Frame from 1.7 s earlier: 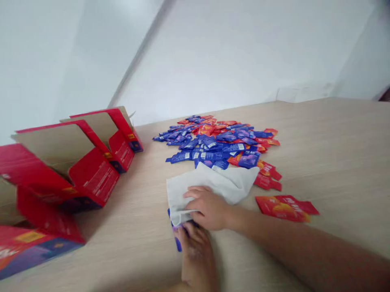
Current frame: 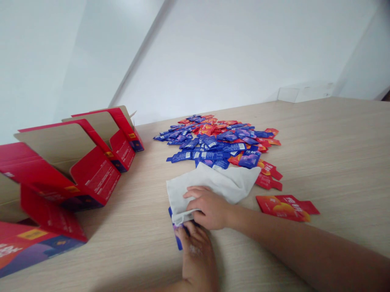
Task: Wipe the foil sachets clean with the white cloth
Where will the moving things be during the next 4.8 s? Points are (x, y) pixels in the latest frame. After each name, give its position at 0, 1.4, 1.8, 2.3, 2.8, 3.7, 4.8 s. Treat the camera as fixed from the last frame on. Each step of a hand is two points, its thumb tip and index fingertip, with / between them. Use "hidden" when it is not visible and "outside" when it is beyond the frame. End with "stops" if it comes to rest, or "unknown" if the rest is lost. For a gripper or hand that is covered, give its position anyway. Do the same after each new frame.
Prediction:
right hand: (194, 215)/(188, 217) (194, 215)/(186, 215) (194, 218)/(186, 219) (193, 220)/(183, 221) stops

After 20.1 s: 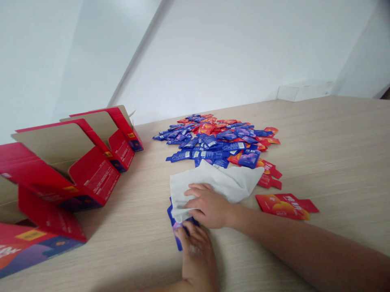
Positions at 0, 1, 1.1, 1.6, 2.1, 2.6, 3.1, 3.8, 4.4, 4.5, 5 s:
white cloth: (214, 182) (205, 187) (208, 185) (207, 187) (209, 187) (213, 184) (212, 184) (209, 186) stops
right hand: (191, 212)/(186, 212) (191, 220)/(184, 219) (191, 214)/(185, 214) (190, 220)/(183, 219) (190, 218)/(182, 217) (191, 214)/(183, 213) (190, 212)/(185, 211) (191, 217)/(186, 216) (191, 219)/(183, 220) (190, 215)/(184, 215) (191, 220)/(183, 219)

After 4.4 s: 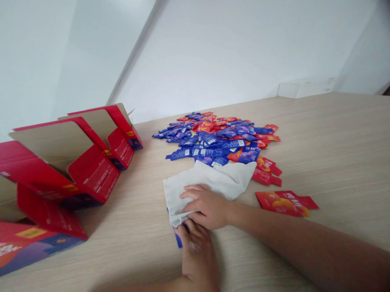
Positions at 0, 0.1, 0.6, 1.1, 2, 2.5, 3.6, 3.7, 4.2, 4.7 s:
white cloth: (207, 185) (208, 184) (206, 185) (212, 182) (207, 185) (212, 182) (208, 184) (211, 182) (206, 185) (214, 181)
right hand: (190, 216)/(183, 217) (190, 213)/(184, 213) (191, 217)/(183, 217) (191, 211)/(183, 211) (191, 217)/(183, 217) (190, 211)/(183, 210) (190, 213)/(184, 213) (190, 210)/(185, 209) (191, 217)/(183, 218) (190, 209)/(184, 208)

